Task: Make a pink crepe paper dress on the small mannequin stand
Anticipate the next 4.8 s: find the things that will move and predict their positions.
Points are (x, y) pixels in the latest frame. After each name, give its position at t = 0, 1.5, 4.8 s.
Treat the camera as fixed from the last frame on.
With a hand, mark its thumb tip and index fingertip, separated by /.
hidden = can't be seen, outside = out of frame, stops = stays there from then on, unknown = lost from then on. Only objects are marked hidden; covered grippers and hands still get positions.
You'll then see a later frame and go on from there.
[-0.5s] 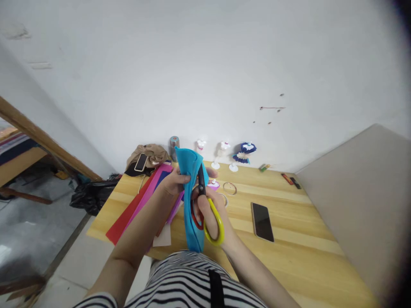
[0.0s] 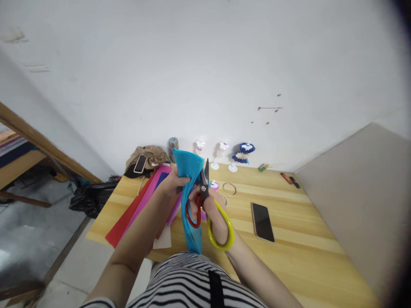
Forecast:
scissors with red and yellow handles: (205, 203) (220, 187) (231, 213)
long turquoise crepe paper sheet: hidden (193, 194) (149, 201)
right hand: (206, 196)/(189, 200) (198, 185)/(210, 182) (218, 209)/(222, 206)

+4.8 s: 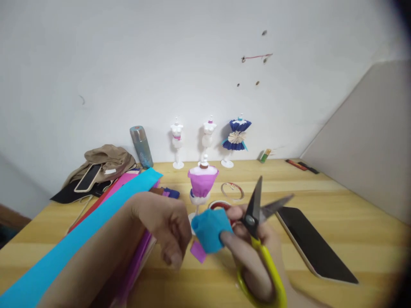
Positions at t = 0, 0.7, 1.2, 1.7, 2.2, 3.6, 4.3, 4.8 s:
scissors with red and yellow handles: (253, 233) (245, 253) (243, 240) (235, 254) (227, 306) outside outside outside
small turquoise crepe paper piece: (211, 229) (208, 227) (207, 221) (200, 235) (180, 237) (171, 241) (179, 249) (174, 243)
left hand: (172, 291)/(172, 273) (206, 245)/(200, 243) (205, 252)/(210, 256) (208, 247)/(199, 231) (186, 238)/(180, 231) (179, 239)/(174, 234) (185, 257)/(183, 238) (180, 247)/(179, 232)
right hand: (218, 229)/(226, 220) (213, 237)/(220, 226) (214, 227)/(221, 218) (208, 236)/(212, 224) (210, 292)/(215, 283) outside/(194, 280) (211, 303)/(195, 275) (213, 304)/(197, 275)

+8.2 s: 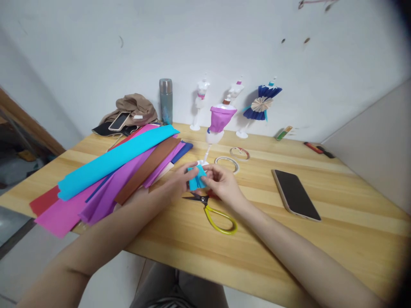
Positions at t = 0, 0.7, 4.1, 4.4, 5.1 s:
small turquoise crepe paper piece: (196, 177) (199, 173) (198, 178) (200, 175) (207, 170)
left hand: (202, 168)/(202, 164) (199, 174)/(198, 168) (192, 165)/(181, 170) unknown
right hand: (199, 176)/(201, 171) (206, 174)/(213, 174) (207, 178)/(205, 167) (207, 178)/(209, 164) (214, 169)/(218, 153)

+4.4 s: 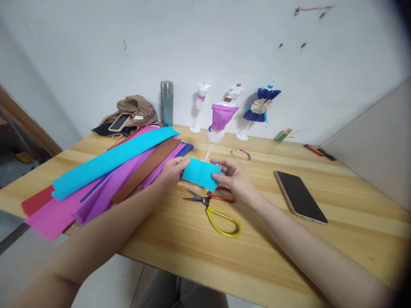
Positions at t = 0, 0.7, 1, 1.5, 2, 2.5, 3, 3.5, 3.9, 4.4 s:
small turquoise crepe paper piece: (201, 175) (208, 169) (210, 169) (211, 174) (209, 188) (204, 179) (201, 181) (201, 179) stops
right hand: (208, 177)/(210, 163) (215, 168)/(219, 152) (219, 165)/(222, 152) (218, 168)/(219, 156) unknown

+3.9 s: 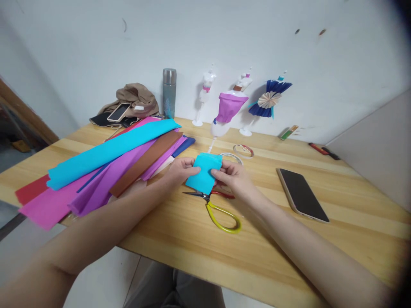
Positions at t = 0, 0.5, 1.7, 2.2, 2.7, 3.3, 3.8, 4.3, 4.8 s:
small turquoise crepe paper piece: (204, 173) (204, 171) (206, 175) (209, 173) (212, 166) (210, 159) (213, 157) (212, 158) (208, 170)
left hand: (208, 171)/(205, 168) (207, 168)/(207, 166) (210, 169)/(202, 173) (213, 180)/(207, 178) unknown
right hand: (206, 172)/(210, 172) (208, 169)/(212, 169) (209, 168)/(217, 168) (212, 164)/(218, 167) (217, 158)/(220, 166) (224, 154)/(223, 162) (228, 152)/(228, 162) (226, 153)/(225, 163) (218, 159)/(221, 171)

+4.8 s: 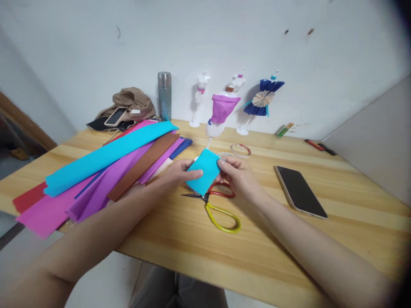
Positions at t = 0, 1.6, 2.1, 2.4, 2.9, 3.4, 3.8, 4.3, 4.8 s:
small turquoise crepe paper piece: (204, 171) (200, 173) (201, 170) (185, 166) (173, 164) stops
small pink crepe paper piece: (203, 178) (203, 178) (203, 178) (203, 178) (201, 178) (198, 170) (199, 174) (200, 175) (199, 180)
left hand: (208, 172)/(208, 171) (205, 168)/(201, 170) (205, 167)/(200, 170) (184, 162)/(178, 165) (177, 156)/(176, 147) (207, 174)/(206, 175) (203, 177)/(200, 182) (207, 177)/(199, 179) (205, 180)/(201, 181)
right hand: (214, 159)/(217, 171) (205, 171)/(204, 174) (207, 167)/(206, 167) (214, 162)/(214, 162) (205, 176)/(206, 179) (202, 169)/(206, 172) (201, 172)/(205, 176) (202, 171)/(206, 175) (199, 176)/(205, 179)

